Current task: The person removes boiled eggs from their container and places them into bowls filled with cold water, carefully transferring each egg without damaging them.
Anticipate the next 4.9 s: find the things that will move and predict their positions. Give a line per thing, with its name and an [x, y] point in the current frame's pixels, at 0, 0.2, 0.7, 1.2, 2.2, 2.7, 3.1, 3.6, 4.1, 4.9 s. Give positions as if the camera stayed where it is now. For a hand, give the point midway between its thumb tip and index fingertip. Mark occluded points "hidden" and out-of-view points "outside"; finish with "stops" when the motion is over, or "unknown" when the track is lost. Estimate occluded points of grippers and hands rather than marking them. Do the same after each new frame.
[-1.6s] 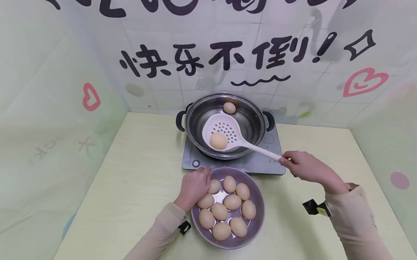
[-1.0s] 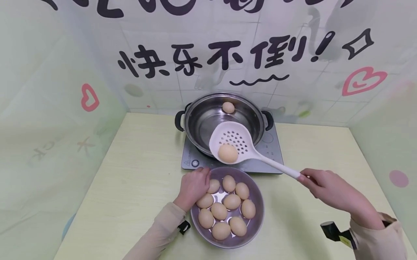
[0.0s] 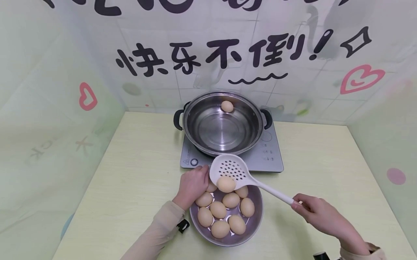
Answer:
white slotted spoon: [259, 184] [257, 184] [257, 178] [262, 144] [250, 108] [248, 112] [246, 120] [241, 129] [234, 137] [236, 146]
brown egg: [226, 183] [223, 189] [219, 196] stops
brown egg: [227, 106] [227, 106] [227, 106] [227, 106] [227, 106] [224, 112] [218, 121] [208, 132] [201, 140] [212, 146]
right hand: [285, 205] [283, 205] [284, 203] [287, 175] [266, 131] [263, 133] [263, 139] [261, 148] [256, 154] [258, 161]

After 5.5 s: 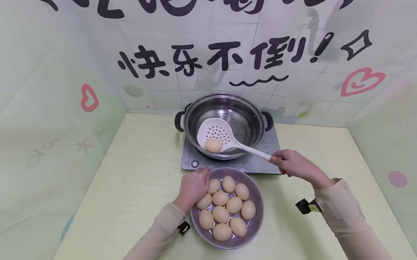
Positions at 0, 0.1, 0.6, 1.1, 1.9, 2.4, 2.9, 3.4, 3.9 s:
white slotted spoon: [242, 147] [242, 147] [254, 148] [270, 174] [275, 197] [275, 191] [276, 186] [289, 167] [304, 153]
brown egg: [213, 145] [214, 145] [224, 143] [235, 172] [244, 202] [239, 213] stops
right hand: [265, 162] [266, 163] [280, 168] [303, 196] [312, 220] [313, 214] [312, 212] [298, 199] [300, 172]

